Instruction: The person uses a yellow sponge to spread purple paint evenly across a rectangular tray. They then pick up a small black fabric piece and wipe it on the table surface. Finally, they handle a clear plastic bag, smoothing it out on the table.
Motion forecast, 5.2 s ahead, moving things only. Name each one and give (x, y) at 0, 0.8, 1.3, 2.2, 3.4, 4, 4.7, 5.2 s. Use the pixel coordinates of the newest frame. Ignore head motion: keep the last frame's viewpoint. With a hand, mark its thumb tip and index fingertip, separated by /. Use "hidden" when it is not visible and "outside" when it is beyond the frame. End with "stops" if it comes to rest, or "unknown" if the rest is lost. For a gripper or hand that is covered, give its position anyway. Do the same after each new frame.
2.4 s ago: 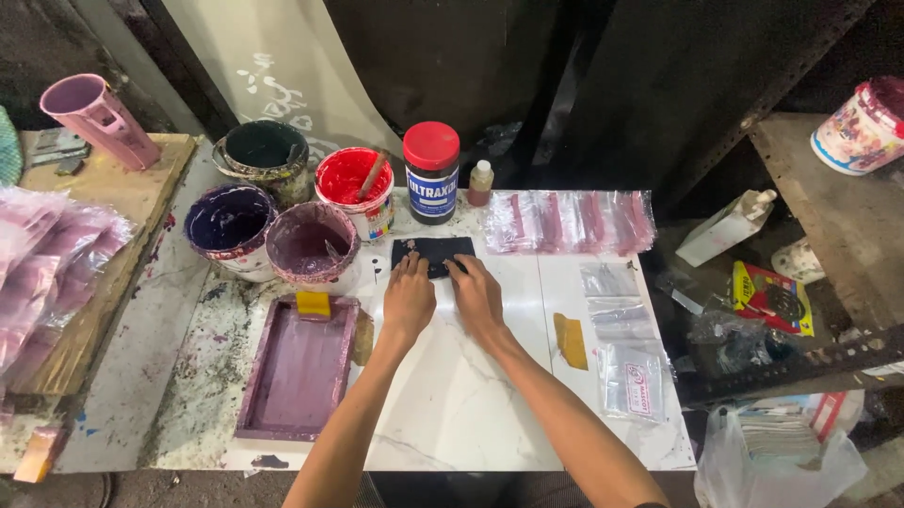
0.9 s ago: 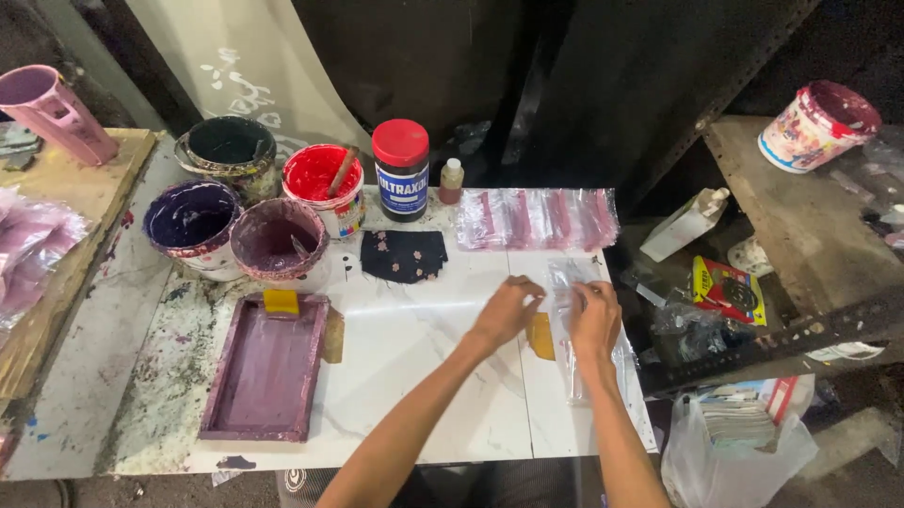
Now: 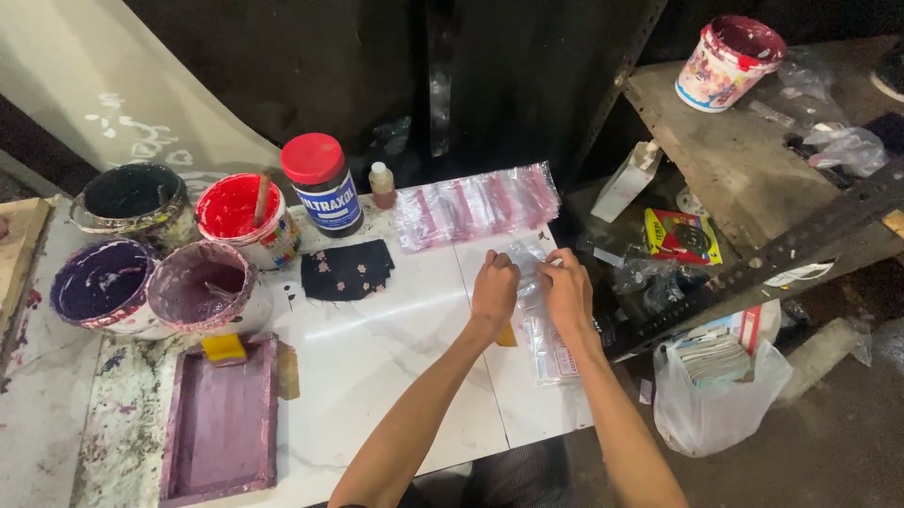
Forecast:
long clear plastic bag: (538, 299) (537, 298) (537, 297) (537, 288) (538, 282) (537, 270) (538, 229) (536, 227)
left hand: (509, 279)/(511, 282) (522, 285)/(515, 257) (538, 275)/(525, 246) (522, 262)/(506, 240) (543, 249)/(540, 250) (509, 218)/(514, 216) (516, 184)/(525, 173) (512, 178)/(524, 169)
right hand: (541, 275)/(536, 272) (534, 278)/(537, 280) (538, 278)/(547, 279) (545, 260)/(558, 247) (552, 240)/(574, 217) (588, 250)/(537, 263) (563, 264)/(543, 290) (545, 291)/(552, 301)

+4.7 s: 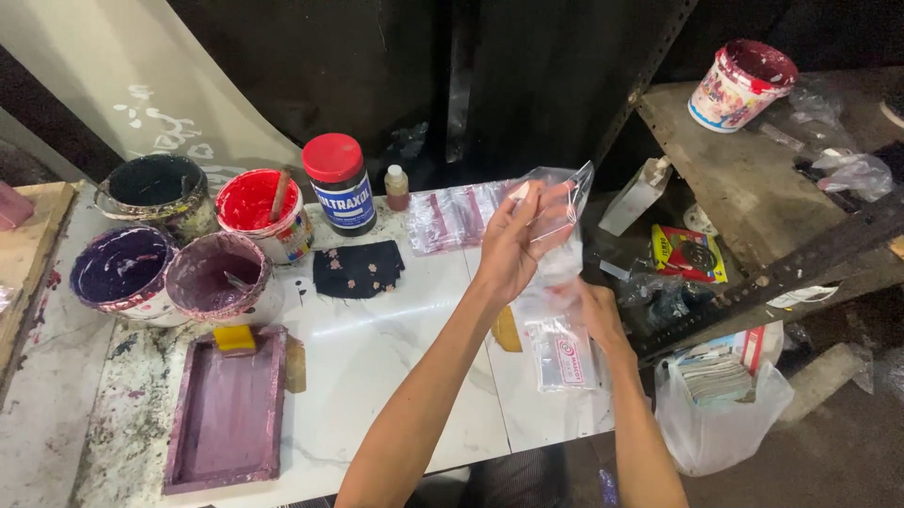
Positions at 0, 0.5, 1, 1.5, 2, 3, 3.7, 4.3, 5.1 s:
long clear plastic bag: (552, 237) (551, 235) (542, 239) (514, 277) (409, 297) (397, 332) (395, 334) (389, 330) (386, 335)
left hand: (534, 192)/(542, 182) (531, 186)/(543, 178) (515, 199)/(526, 190) (481, 225)/(489, 217) (343, 260)/(324, 234) (313, 344)/(317, 347) (313, 361)/(314, 354) (303, 367)/(310, 356) (302, 374)/(314, 374)
right hand: (573, 273)/(553, 298) (555, 299)/(561, 309) (527, 319)/(538, 315) (512, 341)/(534, 320) (479, 292)/(480, 271) (459, 316)/(468, 287) (469, 317)/(468, 301) (469, 311)/(458, 303) (472, 319)/(464, 312)

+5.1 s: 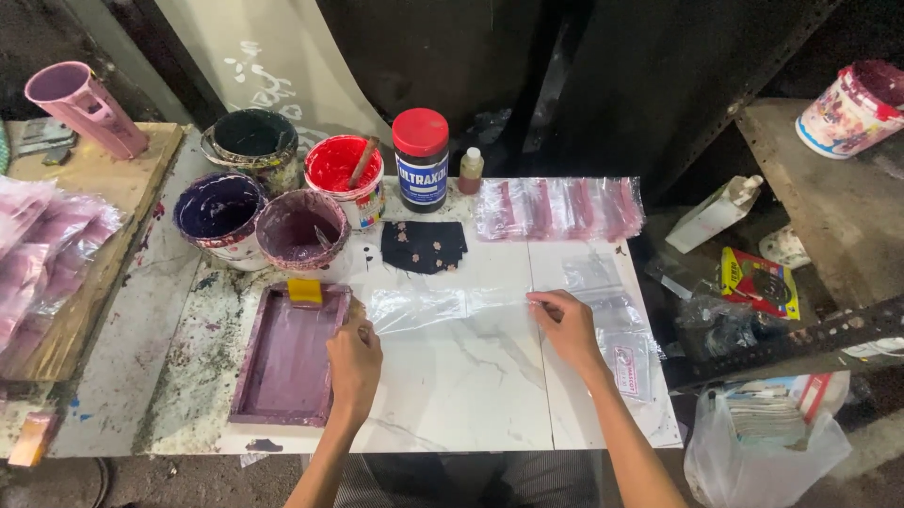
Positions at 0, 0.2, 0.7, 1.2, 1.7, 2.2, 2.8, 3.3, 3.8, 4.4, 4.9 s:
left hand: (363, 332)/(374, 334) (365, 336)/(373, 330) (366, 341)/(369, 342) (360, 348)/(365, 343) (368, 340)/(358, 326) (353, 349)/(358, 325) (352, 352)/(350, 305) (355, 350)/(349, 314) (365, 342)/(353, 326) (355, 353)/(348, 322) (352, 355)/(347, 326)

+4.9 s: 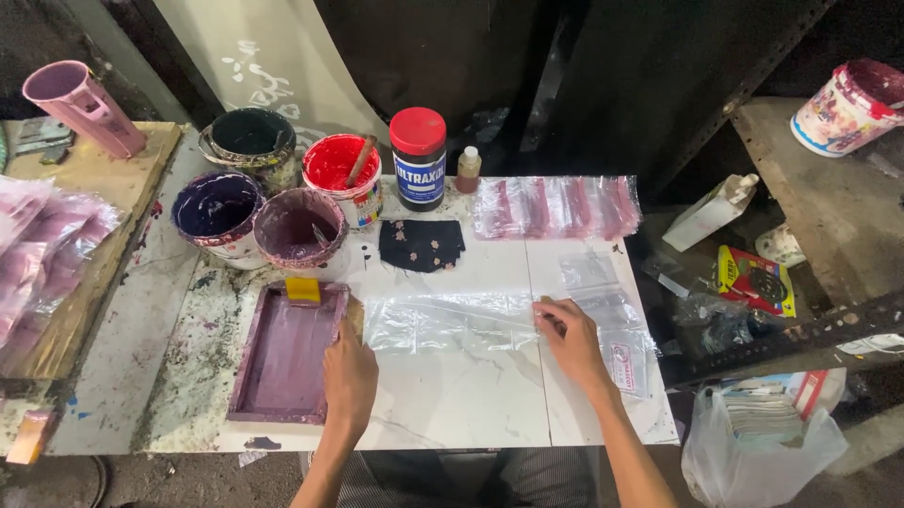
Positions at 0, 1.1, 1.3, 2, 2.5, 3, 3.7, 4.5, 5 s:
left hand: (351, 353)/(347, 324) (395, 338)/(385, 308) (384, 349)/(382, 308) (456, 359)/(464, 335) (445, 367)/(481, 344) (460, 349)/(479, 335) (383, 353)/(411, 332) (376, 359)/(404, 337) (377, 363)/(396, 354)
right hand: (538, 320)/(531, 306) (517, 320)/(515, 300) (534, 304)/(538, 290) (537, 302)/(534, 300) (540, 302)/(536, 301) (493, 365)/(500, 339) (523, 344)/(521, 345) (530, 352)/(522, 349) (523, 344)/(524, 352)

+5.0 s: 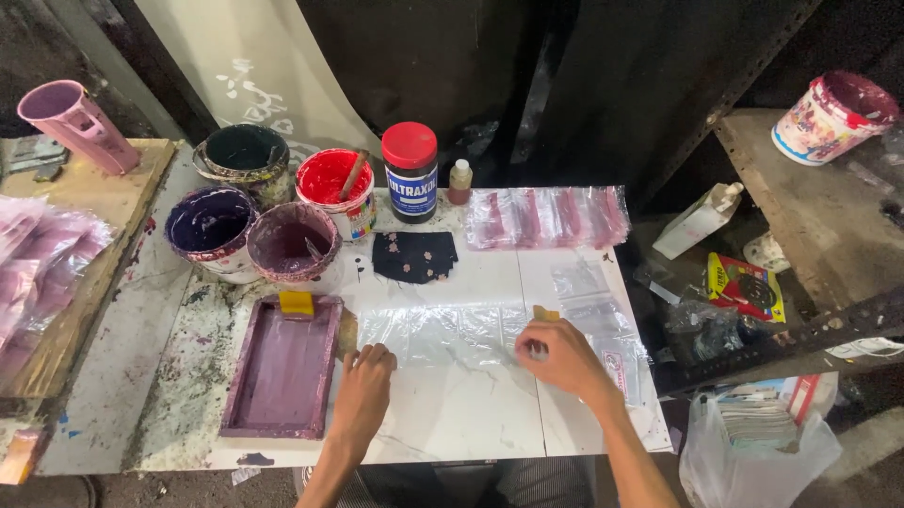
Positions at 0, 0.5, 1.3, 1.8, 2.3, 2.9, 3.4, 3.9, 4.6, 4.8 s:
left hand: (372, 374)/(391, 364) (421, 353)/(434, 333) (460, 354)/(462, 336) (459, 357)/(461, 338) (413, 340)/(386, 314) (390, 335)/(374, 314) (382, 334)/(370, 314) (379, 341)/(372, 319) (393, 342)/(399, 322) (399, 336)/(401, 310)
right hand: (516, 353)/(518, 360) (524, 319)/(519, 312) (519, 327)/(520, 311) (532, 327)/(537, 311) (484, 337)/(479, 311) (492, 338)/(491, 316) (513, 327)/(506, 318) (477, 336)/(468, 325) (418, 353)/(414, 315) (417, 353)/(414, 317)

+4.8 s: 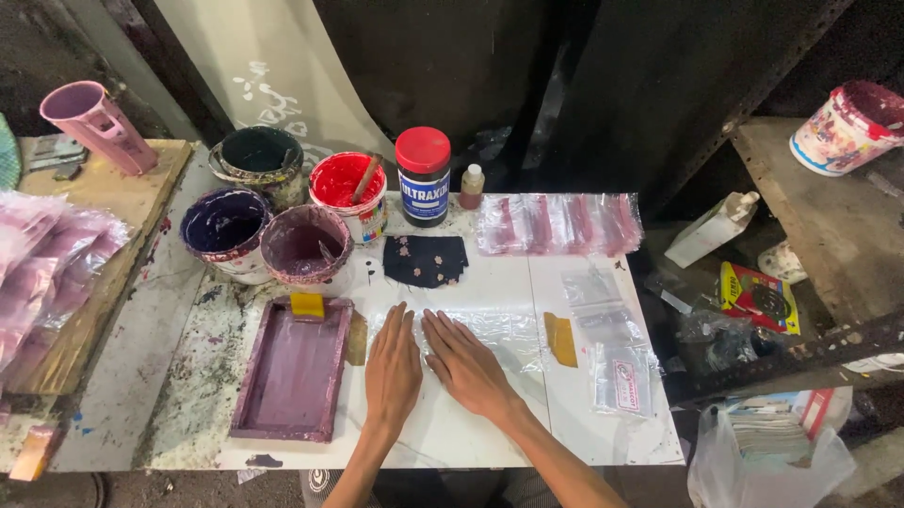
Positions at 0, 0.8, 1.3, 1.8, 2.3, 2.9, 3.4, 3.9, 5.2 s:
left hand: (409, 340)/(410, 314) (412, 343)/(404, 309) (411, 342)/(408, 308) (431, 355)/(434, 334) (427, 356)/(428, 328) (429, 351)/(422, 314) (430, 351)/(420, 313) (421, 349)/(419, 310) (456, 378)/(451, 324)
right hand: (427, 357)/(423, 321) (433, 373)/(431, 329) (438, 423)/(416, 387) (463, 371)/(452, 332) (451, 369)/(445, 333) (482, 356)/(477, 320) (525, 341)/(526, 308) (497, 359)/(494, 321) (473, 424)/(452, 397)

